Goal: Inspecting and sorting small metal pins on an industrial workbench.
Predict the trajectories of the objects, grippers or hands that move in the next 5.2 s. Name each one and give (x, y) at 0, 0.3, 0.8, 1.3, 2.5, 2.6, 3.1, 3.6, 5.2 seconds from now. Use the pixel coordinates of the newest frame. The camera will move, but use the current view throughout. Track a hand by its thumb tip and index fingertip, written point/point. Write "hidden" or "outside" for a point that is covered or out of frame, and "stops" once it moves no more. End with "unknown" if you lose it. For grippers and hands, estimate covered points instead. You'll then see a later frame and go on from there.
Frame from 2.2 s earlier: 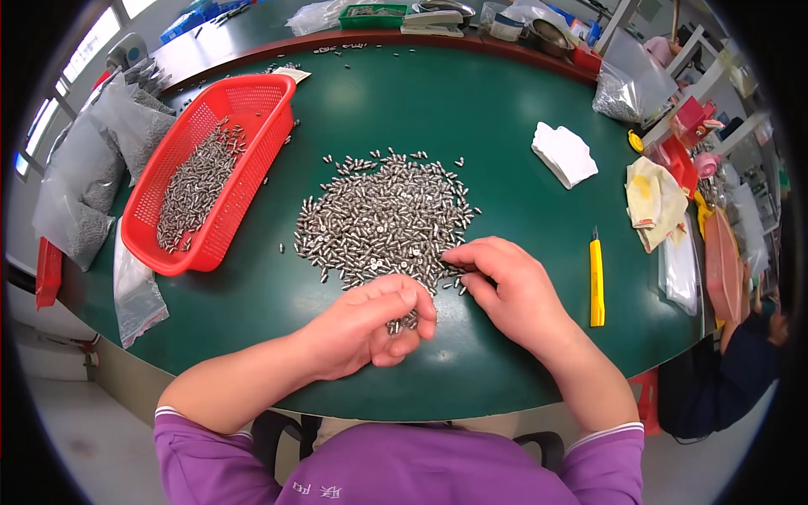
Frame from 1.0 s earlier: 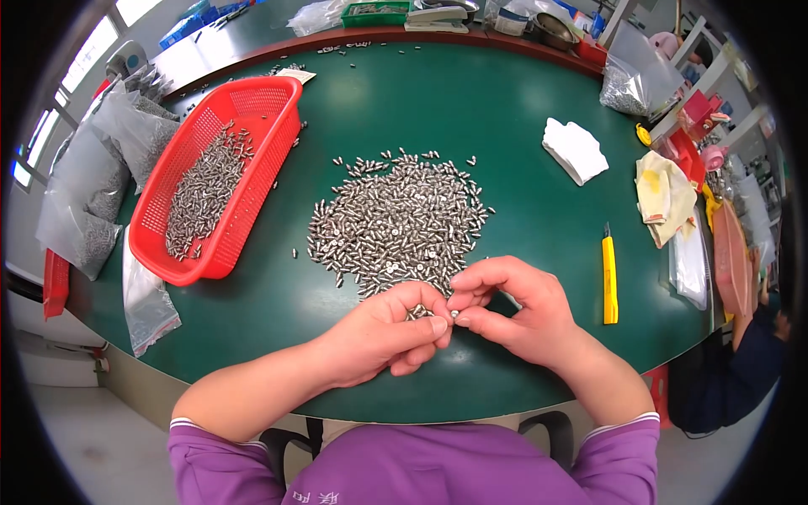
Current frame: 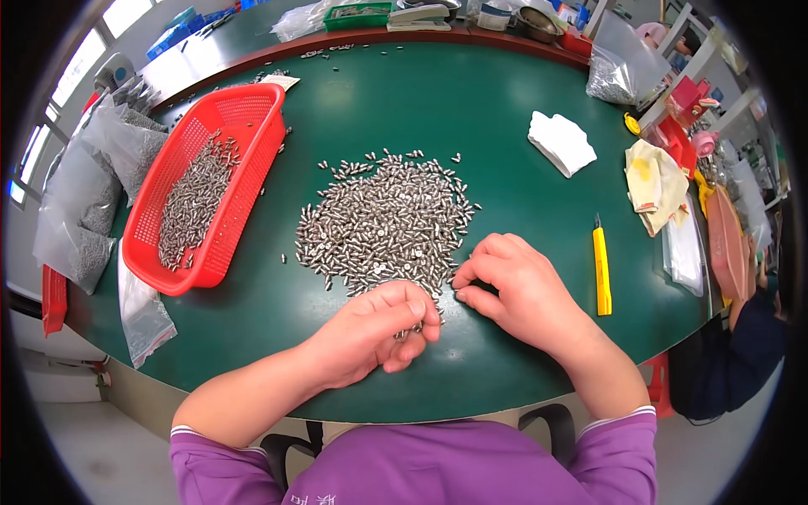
handful of metal pins: (408, 331) (406, 309) (407, 313) (410, 329) (412, 332) (411, 331) (405, 310) (412, 335) (409, 332)
small metal pin: (454, 290) (444, 306) (438, 318) hidden hidden hidden hidden hidden hidden
small metal pin: hidden hidden hidden hidden (452, 278) (452, 278) (443, 305) (432, 311) hidden
left hand: (420, 303)/(435, 316) (430, 314)/(433, 314) (433, 316)/(433, 316) (418, 302)/(437, 317) (425, 307)/(442, 319) (423, 304)/(444, 318) (430, 312)/(435, 316) (429, 309)/(437, 319) (420, 304)/(440, 321)
right hand: (469, 293)/(470, 285) (454, 310)/(455, 294) (445, 315)/(446, 296) (482, 273)/(482, 262) (470, 277)/(468, 265) (468, 282)/(468, 269) (452, 305)/(452, 296) (452, 299)/(444, 289) (464, 285)/(458, 275)

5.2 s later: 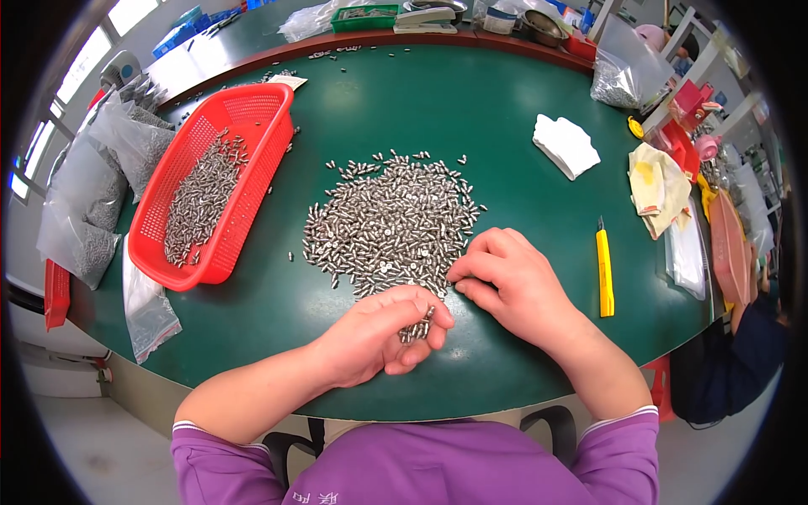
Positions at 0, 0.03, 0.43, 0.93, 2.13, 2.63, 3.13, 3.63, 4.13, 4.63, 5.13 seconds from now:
handful of metal pins: (414, 331) (414, 331) (412, 311) (411, 311) (412, 311) (415, 328) (410, 327) (409, 305) (414, 334) (412, 328) (410, 324)
small metal pin: (452, 284) (452, 284) (448, 301) (440, 313) hidden hidden hidden hidden hidden hidden hidden
small metal pin: hidden hidden hidden hidden hidden hidden (465, 266) (446, 305) (438, 309) hidden hidden
left hand: (425, 303)/(445, 320) (424, 301)/(444, 320) (431, 309)/(440, 316) (438, 312)/(441, 314) (437, 312)/(440, 314) (426, 295)/(444, 315) (420, 291)/(432, 315) (432, 310)/(440, 308) (435, 308)/(441, 316) (419, 296)/(440, 315) (417, 288)/(436, 310)
right hand: (468, 285)/(463, 275) (468, 287)/(462, 277) (454, 302)/(457, 293) (453, 294)/(449, 287) (449, 311)/(442, 303) (479, 261)/(470, 245) (481, 269)/(476, 260) (456, 305)/(454, 295) (456, 296)/(446, 279) (473, 264)/(473, 253) (481, 266)/(482, 261)

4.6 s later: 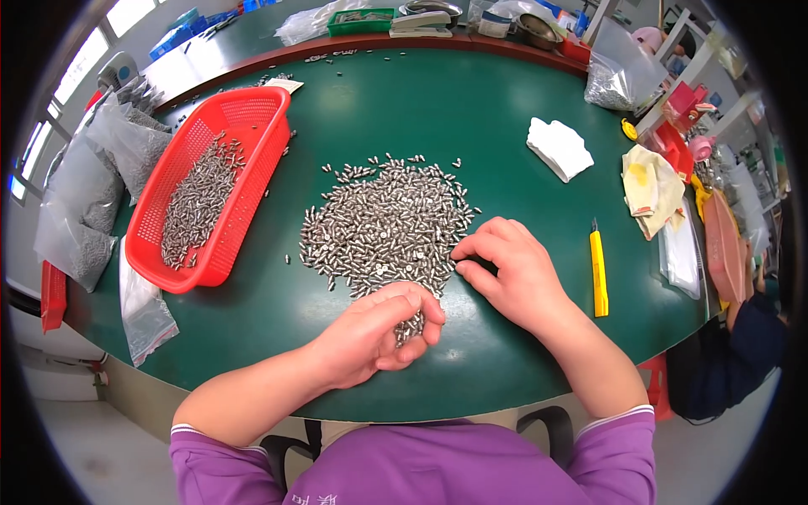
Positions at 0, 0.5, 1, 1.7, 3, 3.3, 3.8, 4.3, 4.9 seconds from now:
small metal pin: hidden hidden hidden hidden (473, 289) (446, 316) (433, 316) hidden hidden
small metal pin: hidden hidden hidden hidden hidden hidden hidden (471, 299) (443, 320)
left hand: (415, 298)/(436, 316) (413, 290)/(431, 312) (422, 306)/(433, 300) (429, 294)/(435, 300) (413, 305)/(425, 309) (435, 322)/(437, 321) (432, 311)/(439, 322) (419, 308)/(437, 320) (435, 325)/(436, 321)
right hand: (468, 266)/(468, 255) (476, 268)/(477, 263) (771, 328)/(764, 312) (498, 190)/(464, 174) (489, 289)/(487, 278) (455, 318)/(451, 306) (472, 291)/(460, 281) (487, 299)/(485, 291) (454, 325)/(450, 311)

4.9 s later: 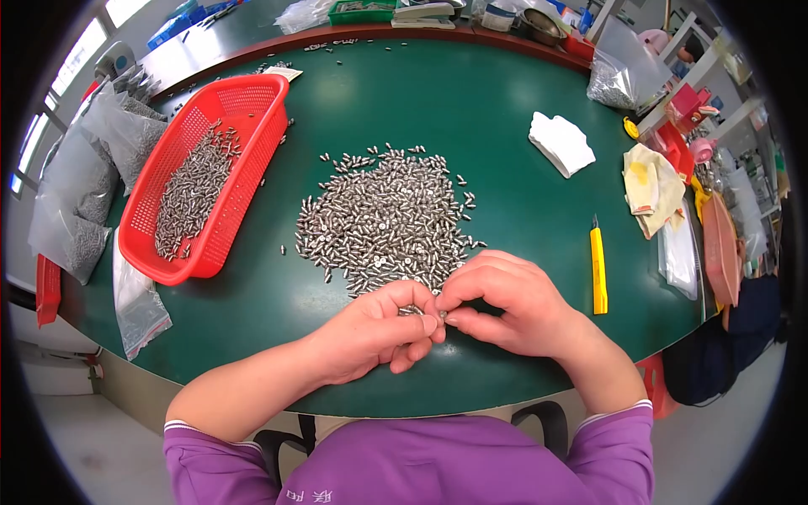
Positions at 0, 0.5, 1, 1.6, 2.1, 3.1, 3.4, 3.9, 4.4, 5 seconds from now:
handful of metal pins: (409, 312) (413, 332) (410, 334) (412, 317) (413, 333) (409, 311) (411, 334) (412, 330) (411, 313) (411, 334)
small metal pin: hidden (465, 288) (464, 293) (441, 322) hidden hidden hidden hidden hidden hidden
small metal pin: hidden hidden hidden hidden (469, 273) (441, 316) (432, 311) hidden hidden hidden
small metal pin: hidden hidden hidden hidden hidden hidden hidden (465, 278) (441, 318) (430, 315)
left hand: (434, 319)/(435, 316) (425, 307)/(439, 323) (424, 300)/(434, 322) (438, 319)/(439, 323) (427, 307)/(447, 321) (436, 316)/(437, 315) (430, 305)/(435, 318) (424, 304)/(443, 319) (438, 318)/(439, 317) (426, 310)/(448, 320)
right hand: (454, 319)/(450, 305) (484, 287)/(479, 276) (480, 294)/(478, 285) (447, 323)/(442, 311) (485, 274)/(486, 264) (448, 316)/(449, 300) (468, 284)/(460, 267) (482, 278)/(480, 269) (449, 317)/(444, 308) (476, 283)/(472, 271)

